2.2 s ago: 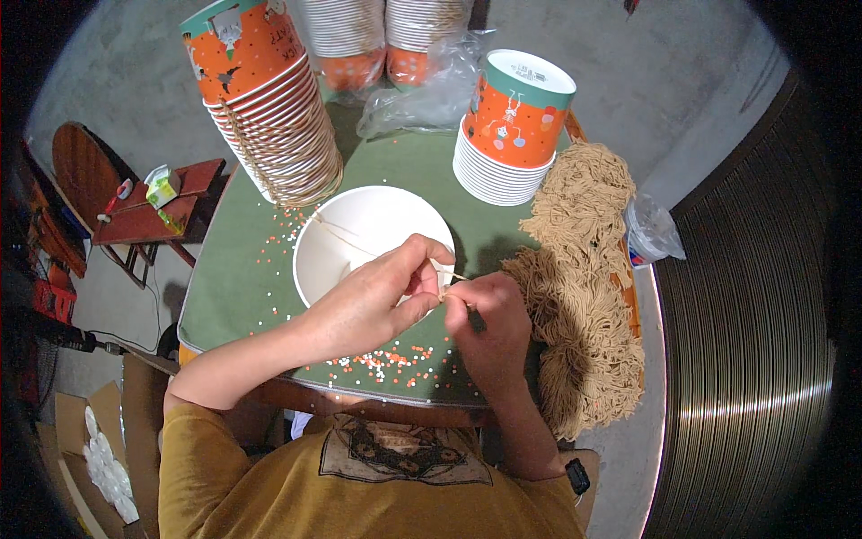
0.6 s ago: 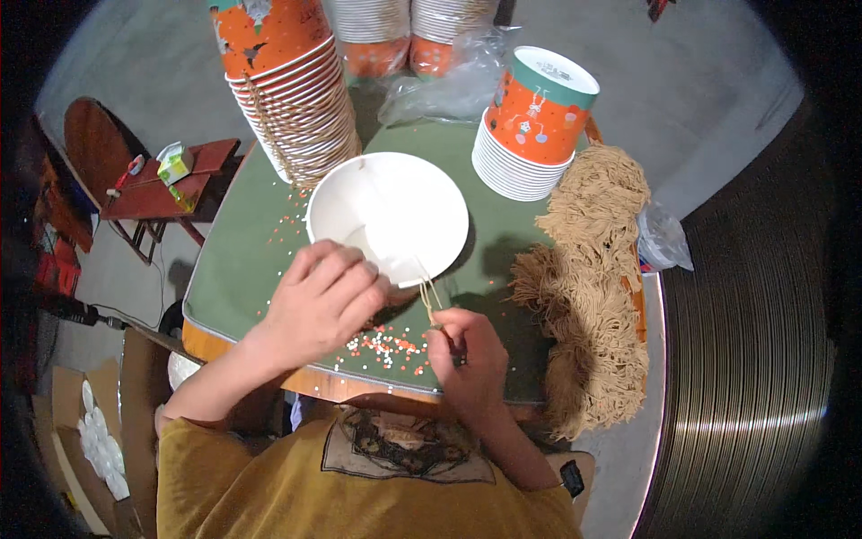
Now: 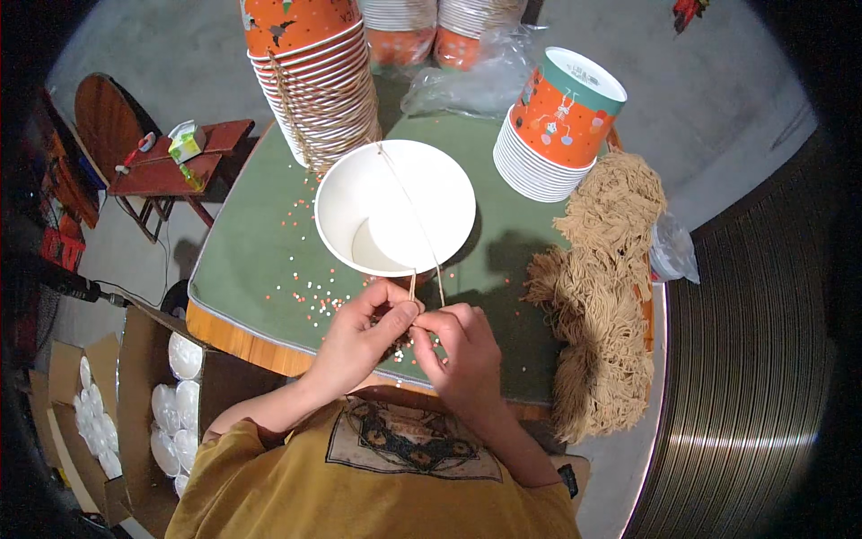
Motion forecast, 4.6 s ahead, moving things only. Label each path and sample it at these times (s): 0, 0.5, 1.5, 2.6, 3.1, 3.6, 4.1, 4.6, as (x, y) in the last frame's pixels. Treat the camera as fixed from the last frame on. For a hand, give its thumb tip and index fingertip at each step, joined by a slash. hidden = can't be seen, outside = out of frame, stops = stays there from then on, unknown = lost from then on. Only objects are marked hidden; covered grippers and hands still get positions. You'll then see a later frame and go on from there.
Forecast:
orange and green paper bucket: (395, 212) (417, 203) (369, 129) outside (308, 4) stops
orange and green paper bucket: (568, 108) (568, 108) (568, 108) (568, 108) (568, 108) (570, 103) (608, 41) (507, 176)
left hand: (415, 311)/(413, 313) (388, 267)/(401, 277) (327, 162)/(318, 97) (279, 5)/outside (240, 35)/(225, 11) (444, 200)/(450, 164) (509, 182)/(511, 140) (482, 212)/(491, 175)
right hand: (420, 332)/(425, 321) (406, 347)/(405, 338) (487, 15)/(470, 26) outside (381, 24)/outside (593, 80)/(602, 81) (662, 25)/(663, 28) (633, 286)/(634, 281)

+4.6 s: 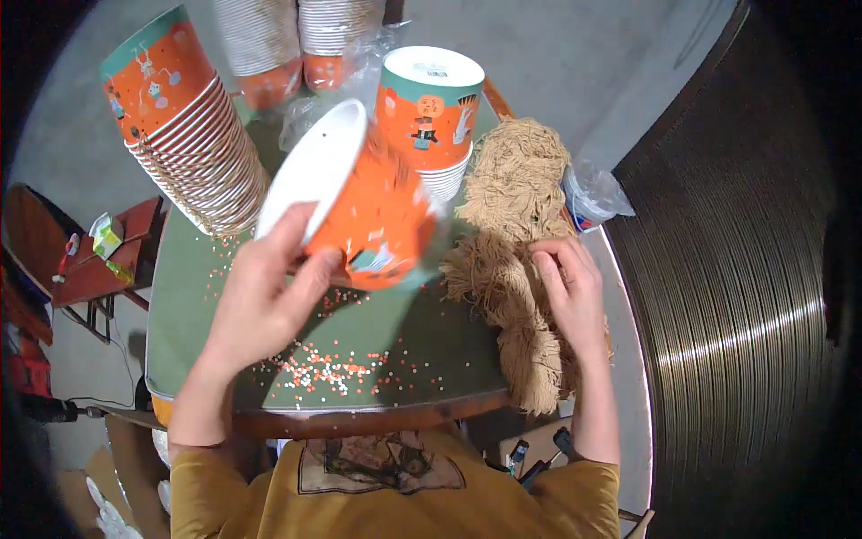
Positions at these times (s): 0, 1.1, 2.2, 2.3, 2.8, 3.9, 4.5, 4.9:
orange and green paper bucket: (353, 202) (302, 238) (297, 253) (296, 251) (308, 247) (304, 240) (307, 240) (315, 243)
piece of tan twine: hidden (369, 362) (345, 314) (341, 312) (349, 293) (357, 273) (363, 275) (382, 289)
left hand: (332, 251)/(333, 209) (350, 378)/(356, 357) (288, 278)/(306, 257) (292, 278)/(304, 261) (311, 286)/(312, 273) (329, 286)/(339, 254) (340, 291)/(353, 258) (365, 283)/(362, 285)
right hand: (539, 259)/(540, 252) (384, 368)/(382, 350) (350, 319)/(353, 306) (348, 320)/(349, 306) (346, 318)/(343, 301) (361, 290)/(364, 270) (365, 285)/(372, 275) (376, 292)/(386, 280)

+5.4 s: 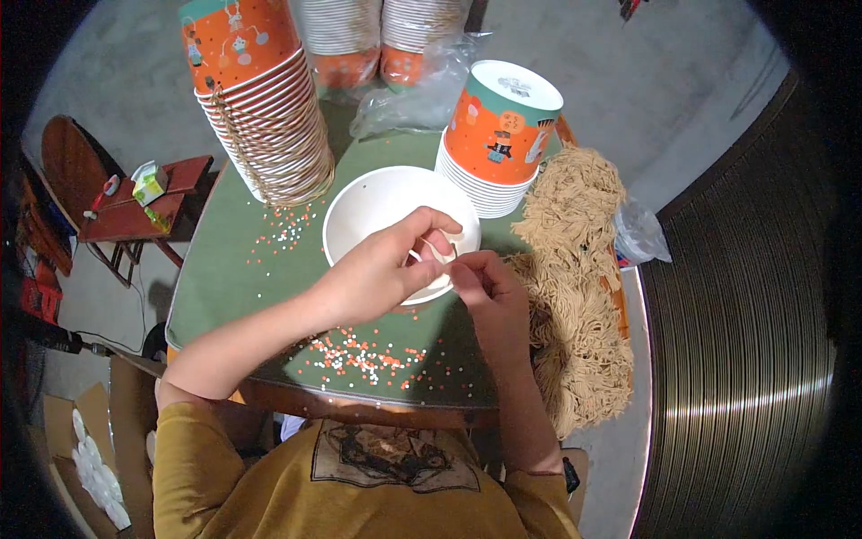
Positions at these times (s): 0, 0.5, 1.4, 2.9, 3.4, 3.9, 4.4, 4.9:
orange and green paper bucket: (400, 234) (396, 240) (410, 249) (384, 257) stops
piece of tan twine: (444, 261) (459, 271) (465, 268) (475, 260) (453, 279) (465, 283) stops
left hand: (444, 263)/(452, 239) (452, 275)/(452, 267) (463, 273)/(461, 278) (463, 276)/(458, 280) (448, 277)/(455, 273) (441, 281)/(452, 268) (445, 282)/(456, 259) (442, 288)/(458, 262)
right hand: (456, 268)/(454, 267) (468, 262)/(460, 261) (467, 281)/(459, 280) (474, 287)/(484, 280) (449, 294)/(448, 287) (493, 273)/(490, 249) (456, 288)/(466, 283) (452, 291)/(461, 285)

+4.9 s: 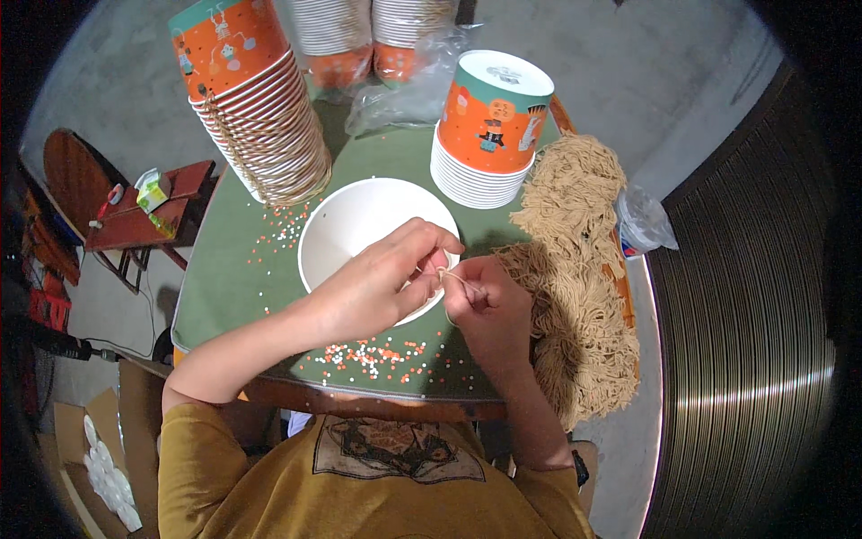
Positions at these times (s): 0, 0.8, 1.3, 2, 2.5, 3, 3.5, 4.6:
orange and green paper bucket: (379, 251) (379, 250) (379, 250) (378, 251) (378, 250) (378, 250) (379, 250) (348, 238)
piece of tan twine: (455, 276) (456, 282) (451, 291) (452, 289) (463, 279) (464, 283) (457, 295) (376, 344)
left hand: (435, 280)/(451, 253) (437, 284)/(437, 268) (433, 278)/(431, 271) (433, 278)/(436, 270) (444, 276)/(450, 238) (446, 277)/(451, 239) (447, 283)/(451, 254) (327, 303)/(316, 286)
right hand: (447, 283)/(456, 277) (446, 287)/(456, 278) (438, 294)/(454, 283) (441, 293)/(456, 283) (458, 280)/(467, 271) (460, 285)/(467, 270) (469, 279)/(470, 274) (381, 371)/(375, 372)

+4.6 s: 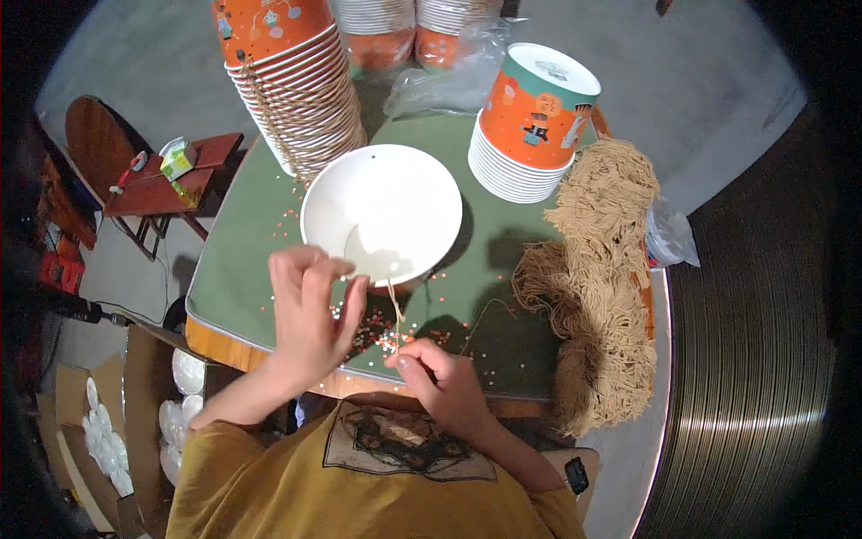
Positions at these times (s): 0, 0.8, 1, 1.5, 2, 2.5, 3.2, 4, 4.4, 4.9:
orange and green paper bucket: (381, 218) (400, 213) (401, 212) (398, 205) (387, 204) (379, 207) stops
piece of tan twine: (400, 330) (369, 349) (365, 347) (481, 292) (438, 217) (446, 234) (432, 217) (425, 214) (431, 215) (442, 216)
left hand: (355, 283)/(347, 264) (370, 278)/(389, 290) (366, 272)/(385, 285) (449, 295)/(441, 233) (322, 200)/(316, 184) (435, 318)/(432, 309) (398, 279)/(396, 261) (397, 266)/(396, 248) (414, 244)/(413, 240) (428, 230)/(424, 227)
right hand: (403, 358)/(395, 359) (375, 382)/(375, 378) (374, 380)/(375, 377) (582, 295)/(562, 287) (525, 232)/(510, 221) (497, 257)/(498, 241) (449, 283)/(460, 283) (436, 266)/(448, 267) (432, 263)/(442, 263) (440, 245)/(448, 235)

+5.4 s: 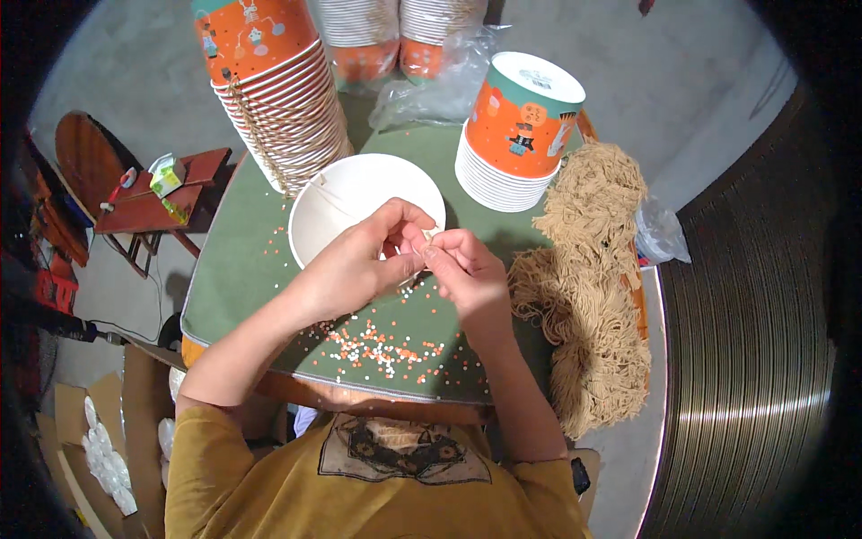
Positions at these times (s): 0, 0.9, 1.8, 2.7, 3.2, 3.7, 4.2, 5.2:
piece of tan twine: (428, 239) (435, 250) (443, 250) (440, 255) (425, 259) (443, 261) (439, 268) (429, 265)
left hand: (427, 254)/(428, 230) (435, 255)/(434, 259) (434, 255)/(434, 256) (425, 257)/(428, 250) (420, 269)/(424, 257) (429, 265)/(440, 241) (422, 270)/(420, 257) (418, 260)/(417, 260)
right hand: (428, 250)/(429, 251) (448, 245)/(446, 226) (430, 281)/(442, 269) (437, 285)/(433, 267) (444, 282)/(446, 263) (439, 267)/(443, 260) (434, 277)/(442, 269) (434, 273)/(443, 275)

